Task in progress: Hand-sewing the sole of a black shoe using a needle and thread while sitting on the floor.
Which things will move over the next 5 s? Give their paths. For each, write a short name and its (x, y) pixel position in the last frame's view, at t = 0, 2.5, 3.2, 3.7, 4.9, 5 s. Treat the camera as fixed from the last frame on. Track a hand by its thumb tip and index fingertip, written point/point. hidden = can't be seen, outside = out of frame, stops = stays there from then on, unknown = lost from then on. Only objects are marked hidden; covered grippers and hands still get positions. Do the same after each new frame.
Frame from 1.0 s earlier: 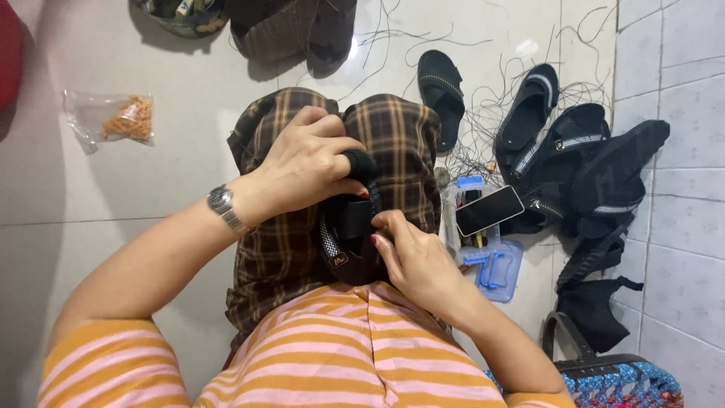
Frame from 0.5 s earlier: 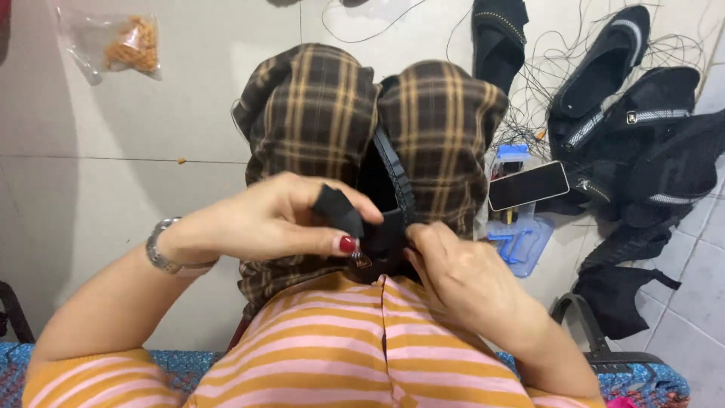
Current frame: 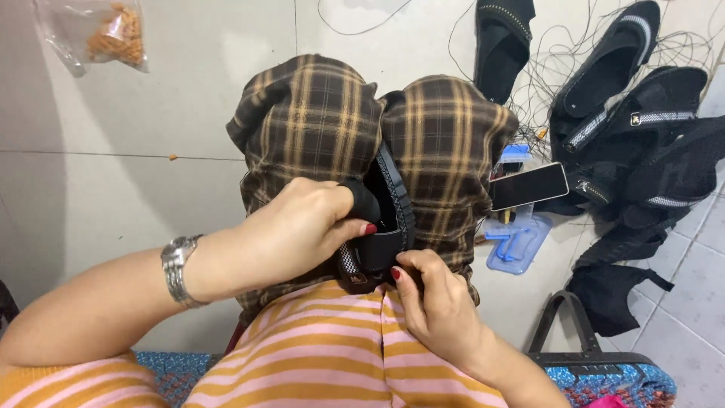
black shoe with patterned strap: (383, 221) (385, 238) (385, 238) (386, 242) (389, 253) (384, 254)
wooden-handled sewing awl: hidden (460, 284) (449, 261) (458, 264) hidden hidden
left hand: (368, 228)/(331, 230) (345, 241)/(328, 242) (355, 195)/(354, 219) (360, 193)/(300, 182) (411, 205)/(384, 167) (406, 199)/(376, 167)
right hand: (402, 275)/(407, 259) (434, 268)/(434, 249) (432, 257)/(423, 240) (459, 271)/(421, 247) (449, 288)/(422, 253) (441, 285)/(415, 251)

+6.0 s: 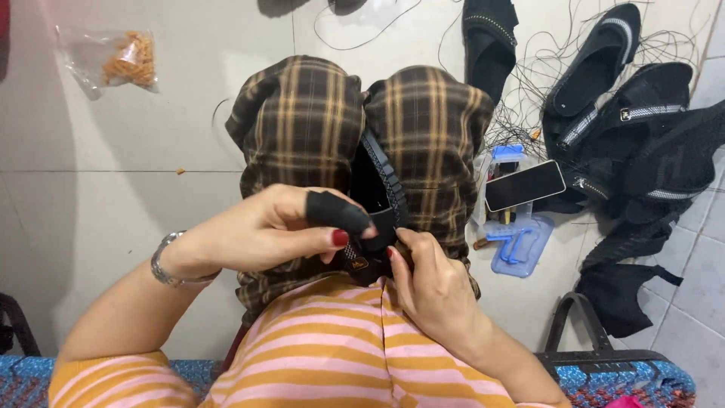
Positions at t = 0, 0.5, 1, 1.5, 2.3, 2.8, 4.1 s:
black shoe with patterned strap: (376, 198) (379, 212) (368, 254) stops
wooden-handled sewing awl: hidden hidden (455, 259) (474, 253) (445, 240) (407, 202) hidden
black sewing thread: hidden hidden hidden hidden (399, 233) hidden (205, 196)
left hand: (341, 237)/(368, 224) (379, 252)/(348, 212) (360, 215)/(354, 169) (309, 188)/(313, 179) (340, 221)/(342, 229) (312, 232)/(291, 248) (180, 154)/(134, 125)
right hand: (393, 254)/(403, 234) (407, 266)/(409, 233) (429, 256)/(442, 236) (431, 236)/(423, 231) (415, 234)/(415, 234) (388, 193)/(397, 154) (475, 242)/(470, 207)

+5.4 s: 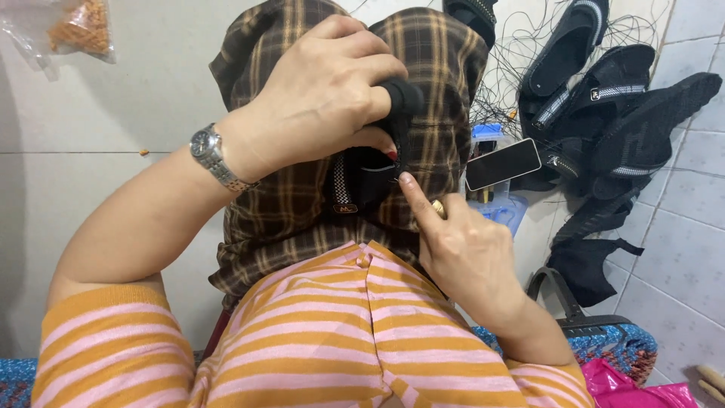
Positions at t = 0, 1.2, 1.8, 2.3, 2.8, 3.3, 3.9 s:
black shoe with patterned strap: (367, 172) (382, 126) (377, 127) (387, 143) (377, 141) (384, 126) (402, 136)
wooden-handled sewing awl: (436, 207) hidden (396, 211) (395, 210) (396, 209) (395, 213) hidden
left hand: (392, 156)/(373, 103) (342, 178)/(305, 160) (351, 184)/(330, 184) (346, 158)/(332, 147) (288, 146)/(284, 128) (352, 185)/(365, 176) (356, 180)/(365, 165)
right hand: (427, 222)/(404, 177) (390, 206)/(398, 192) (380, 212)/(389, 195) (382, 211)/(386, 191) (383, 210)/(386, 191) (376, 213)/(386, 196) (433, 247)/(426, 207)

